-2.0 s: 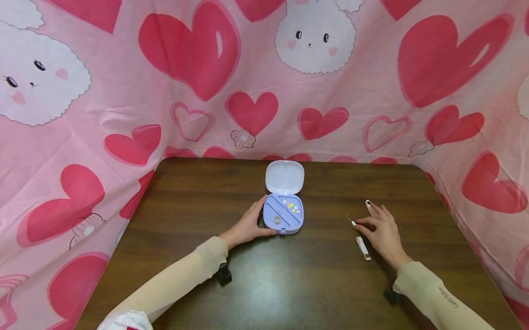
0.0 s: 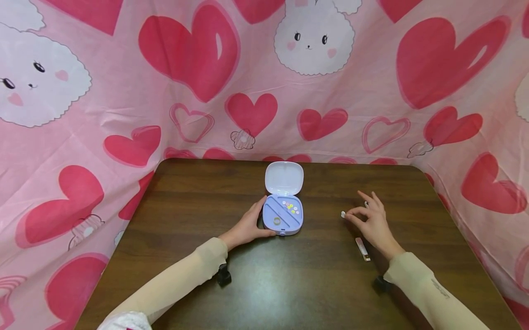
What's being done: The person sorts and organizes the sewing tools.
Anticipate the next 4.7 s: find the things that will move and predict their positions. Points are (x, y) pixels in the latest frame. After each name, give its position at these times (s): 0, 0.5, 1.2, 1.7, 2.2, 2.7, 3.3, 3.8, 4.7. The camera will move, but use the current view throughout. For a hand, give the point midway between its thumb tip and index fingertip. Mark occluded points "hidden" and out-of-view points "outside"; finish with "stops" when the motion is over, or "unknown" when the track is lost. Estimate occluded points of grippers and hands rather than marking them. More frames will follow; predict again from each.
small white needle threader: (343, 214) (330, 210) (315, 207) (308, 207) (300, 210) (296, 211) stops
right hand: (349, 219) (335, 214) (320, 211) (312, 210) (303, 212) (300, 214) (299, 213) (299, 211) (312, 218)

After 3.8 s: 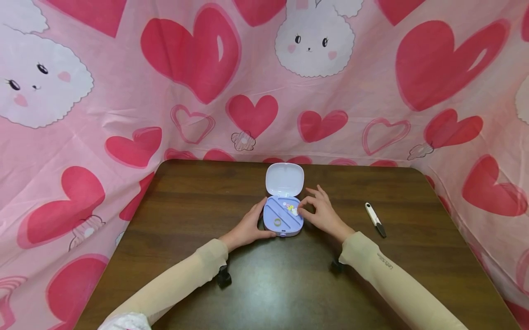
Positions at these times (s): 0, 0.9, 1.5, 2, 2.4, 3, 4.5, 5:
pink and white needle tube: (363, 252) (363, 252) (363, 252) (363, 252) (363, 252) (364, 252) (364, 244) (365, 238)
right hand: (299, 212) (312, 220) (331, 224) (344, 232) (356, 237) (362, 246) (376, 250) (378, 242)

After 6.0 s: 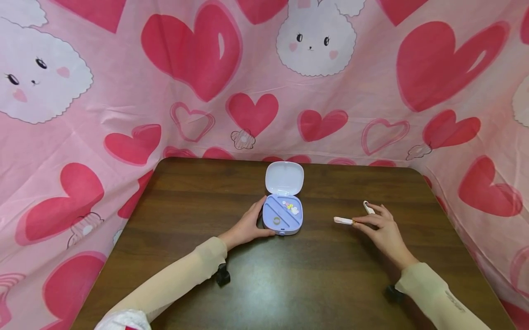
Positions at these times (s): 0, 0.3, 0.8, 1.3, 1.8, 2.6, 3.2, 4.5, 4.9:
pink and white needle tube: (345, 221) (336, 218) (328, 214) (318, 213) (310, 212) (296, 212) (286, 214) (276, 217) (276, 216)
right hand: (357, 225) (349, 222) (340, 220) (330, 217) (320, 216) (305, 217) (294, 221) (283, 227) (283, 226)

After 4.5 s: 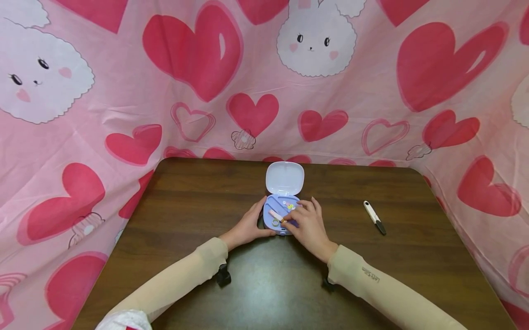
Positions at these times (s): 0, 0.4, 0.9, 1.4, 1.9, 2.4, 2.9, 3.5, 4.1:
right hand: (284, 226) (283, 226) (283, 226) (290, 223) (309, 221) (329, 222) (349, 223) (374, 223) (383, 224)

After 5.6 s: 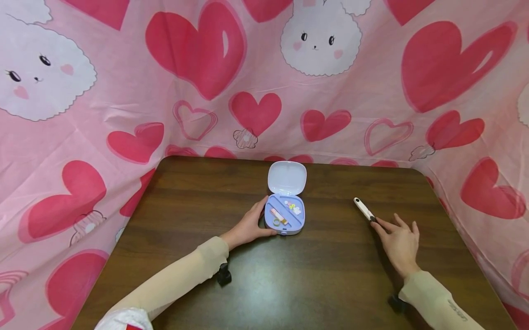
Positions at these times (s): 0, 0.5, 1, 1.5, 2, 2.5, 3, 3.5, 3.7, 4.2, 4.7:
white thread snips with black cap: (366, 212) (354, 210) (344, 208) (332, 208) (319, 206) (307, 207) (293, 209) (288, 209) stops
right hand: (377, 224) (366, 221) (356, 220) (343, 220) (331, 218) (318, 218) (304, 218) (298, 219) (297, 219) (293, 221) (294, 222)

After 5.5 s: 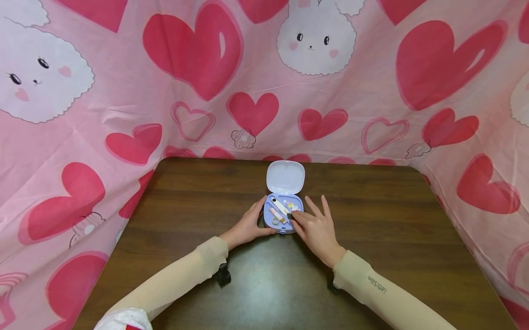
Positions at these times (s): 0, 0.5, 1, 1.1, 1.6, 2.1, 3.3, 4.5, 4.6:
hinged lid of lavender sewing box: (285, 177) (285, 177) (285, 177) (285, 177) (285, 177) (284, 177) (285, 179) (285, 186) (284, 188)
right hand: (291, 220) (300, 209) (311, 188) (312, 184) (304, 167) (298, 163) (297, 168) (298, 184) (297, 186)

